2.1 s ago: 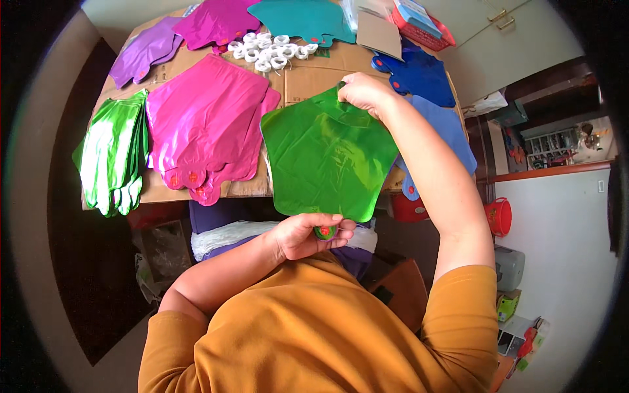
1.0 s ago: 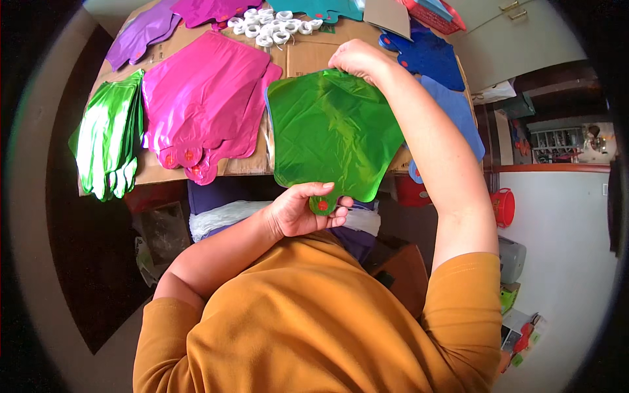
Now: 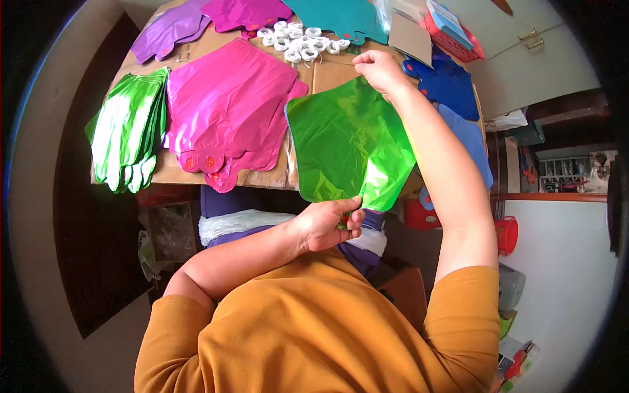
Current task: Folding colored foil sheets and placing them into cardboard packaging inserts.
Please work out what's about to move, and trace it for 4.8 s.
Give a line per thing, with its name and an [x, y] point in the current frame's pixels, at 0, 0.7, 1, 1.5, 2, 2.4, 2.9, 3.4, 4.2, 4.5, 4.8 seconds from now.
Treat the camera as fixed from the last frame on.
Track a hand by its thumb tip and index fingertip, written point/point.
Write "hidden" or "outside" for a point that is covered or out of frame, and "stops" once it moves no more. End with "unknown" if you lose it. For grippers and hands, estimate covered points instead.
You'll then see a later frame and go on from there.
left hand: [359, 196]/[355, 204] [355, 205]/[358, 213] [355, 207]/[354, 215] [363, 208]/[365, 214] [361, 205]/[362, 210] [366, 208]/[368, 215] [363, 206]/[364, 211] [359, 202]/[359, 211] [358, 201]/[363, 203] stops
right hand: [355, 65]/[352, 62] [403, 147]/[391, 136] [391, 129]/[384, 117] [345, 78]/[353, 79] [342, 69]/[345, 73] [359, 74]/[358, 76] [360, 79]/[358, 83] [356, 82]/[352, 77] [371, 88]/[367, 83] [369, 85]/[366, 83] [358, 70]/[364, 80]

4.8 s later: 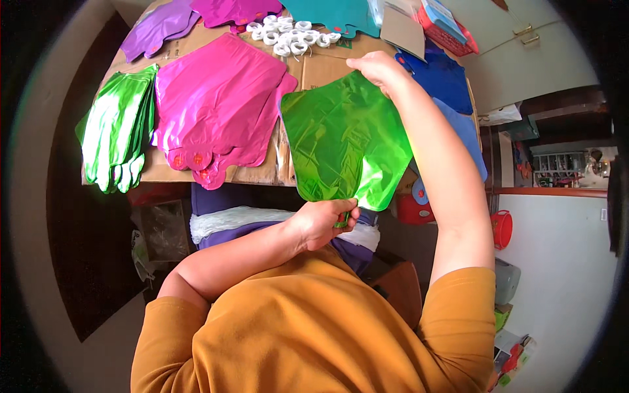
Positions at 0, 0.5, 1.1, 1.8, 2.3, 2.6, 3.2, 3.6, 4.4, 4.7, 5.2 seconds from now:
stack of green and pink foil balloons: [346, 141] [345, 145] [344, 153] [352, 151] [355, 153] [353, 154] [343, 149] [349, 144] [353, 146] [354, 146] [353, 152]
left hand: [355, 199]/[357, 202] [358, 200]/[362, 204] [357, 199]/[356, 204] [353, 189]/[348, 199] [353, 191]/[350, 200] [355, 192]/[350, 200] [348, 195]/[346, 205] [347, 189]/[342, 199] [348, 194]/[344, 202] [349, 197]/[345, 202] [328, 229]/[326, 227]
right hand: [352, 64]/[358, 75] [354, 66]/[353, 66] [315, 121]/[287, 117] [329, 128]/[327, 125] [356, 146]/[349, 139] [351, 131]/[344, 126] [299, 107]/[298, 106] [326, 112]/[322, 107] [354, 126]/[352, 122] [356, 126]/[356, 122] [356, 132]/[355, 126]

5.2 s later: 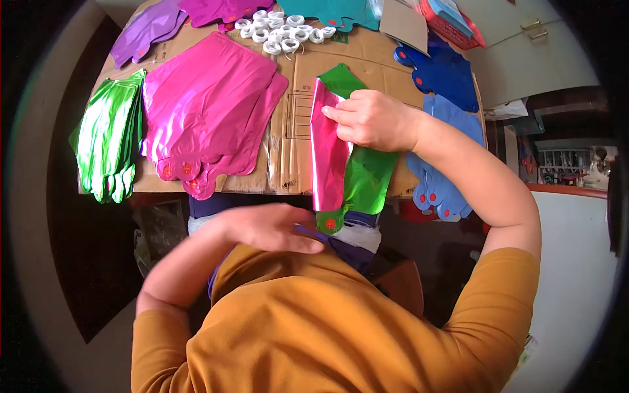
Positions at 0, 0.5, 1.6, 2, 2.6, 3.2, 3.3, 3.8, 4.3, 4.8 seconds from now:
stack of green and pink foil balloons: [348, 154] [348, 150] [354, 148] [340, 132] [337, 149] [352, 148] [353, 148] [344, 149] [334, 139] [337, 138]
left hand: [321, 238]/[320, 235] [316, 159]/[333, 103] [318, 192]/[347, 111] [319, 186]/[332, 89] [319, 192]/[332, 90] [316, 192]/[344, 111] [318, 194]/[349, 118] [322, 192]/[345, 101] [319, 188]/[335, 90] [318, 191]/[342, 108]
right hand: [351, 132]/[350, 127] [366, 136]/[369, 130] [377, 168]/[387, 139] [324, 152]/[341, 114] [337, 130]/[336, 98] [390, 131]/[393, 135] [392, 131]/[394, 133] [375, 114]/[379, 115] [329, 140]/[333, 126] [333, 137]/[334, 117]

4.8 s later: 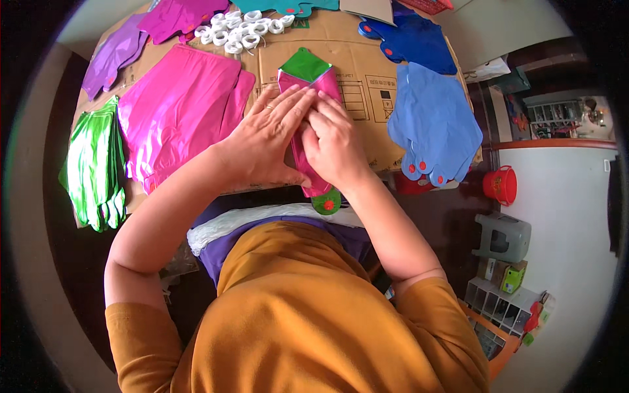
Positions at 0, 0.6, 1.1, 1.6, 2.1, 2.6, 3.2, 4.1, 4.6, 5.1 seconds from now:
stack of green and pink foil balloons: [313, 123] [312, 127] [318, 130] [315, 132] [312, 129] [311, 128] [317, 132] [333, 160] [336, 211] [317, 136]
left hand: [304, 179]/[312, 92] [303, 180]/[308, 96] [301, 180]/[311, 95] [301, 180]/[308, 93] [302, 179]/[306, 89] [300, 178]/[310, 91] [301, 180]/[309, 91] [316, 161]/[322, 162] [270, 208]/[303, 110] [296, 162]/[299, 159]
right hand: [309, 123]/[306, 103] [312, 144]/[321, 97] [367, 121]/[362, 106] [325, 150]/[326, 111] [312, 158]/[324, 108] [304, 151]/[322, 102] [335, 108]/[335, 116] [367, 171]/[355, 170] [356, 152]/[359, 161] [350, 162]/[317, 167]

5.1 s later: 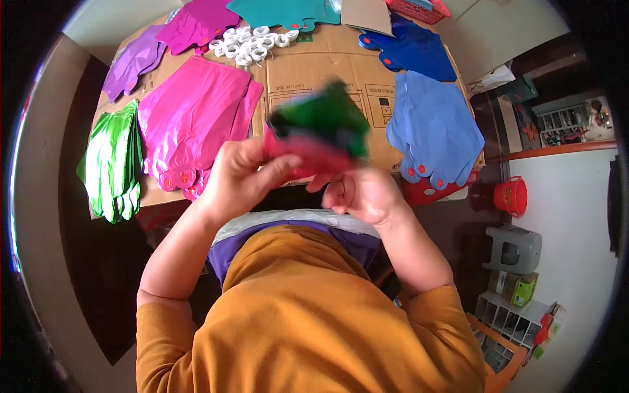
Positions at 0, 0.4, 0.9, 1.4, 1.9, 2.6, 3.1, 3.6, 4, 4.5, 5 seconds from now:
stack of green and pink foil balloons: [314, 138] [314, 164] [315, 201] [311, 206] [317, 154] [323, 127] [411, 74] [440, 85] [442, 91] [442, 100] [439, 103]
left hand: [295, 159]/[299, 158] [296, 161]/[300, 173] [281, 167]/[294, 172] [277, 167]/[291, 174] [286, 163]/[291, 148] [287, 136]/[280, 100] [344, 36]/[349, 26] [352, 31]/[349, 31] [354, 30]/[356, 25] [349, 42]/[351, 38] [344, 45]/[351, 37]
right hand: [346, 161]/[316, 167] [328, 163]/[325, 175] [346, 187]/[335, 186] [327, 200]/[316, 163] [319, 187]/[313, 179] [340, 155]/[329, 141] [411, 87]/[411, 84] [438, 94]/[438, 90] [441, 100]/[440, 94] [439, 111]/[439, 104] [436, 114]/[436, 107]

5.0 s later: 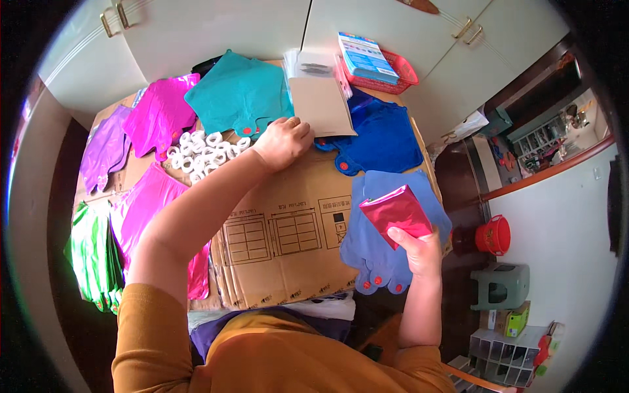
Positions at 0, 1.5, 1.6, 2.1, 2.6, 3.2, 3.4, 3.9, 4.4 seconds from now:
stack of green and pink foil balloons: [396, 214] [394, 219] [395, 220] [396, 221] [405, 226] [400, 234] [403, 221] [383, 221] [381, 249]
brown cardboard insert card: [321, 107] [315, 92] [317, 98] [333, 93] [258, 189] [303, 217] [303, 217] [304, 215] [298, 210]
brown cardboard insert card: [334, 125] [334, 125] [334, 125] [335, 97] hidden hidden hidden hidden hidden
left hand: [301, 145]/[309, 134] [313, 114]/[309, 111] [315, 138]/[317, 115] [317, 109]/[319, 107] [294, 96]/[312, 66] [320, 156]/[318, 139] [313, 202]/[328, 191] [321, 205]/[330, 162] [271, 248]/[288, 215]
right hand: [392, 228]/[393, 218] [388, 236]/[391, 221] [388, 237]/[392, 222] [392, 235]/[394, 223] [396, 244]/[406, 213] [392, 252]/[402, 223] [394, 239]/[402, 206] [376, 237]/[384, 207] [378, 268]/[379, 234]

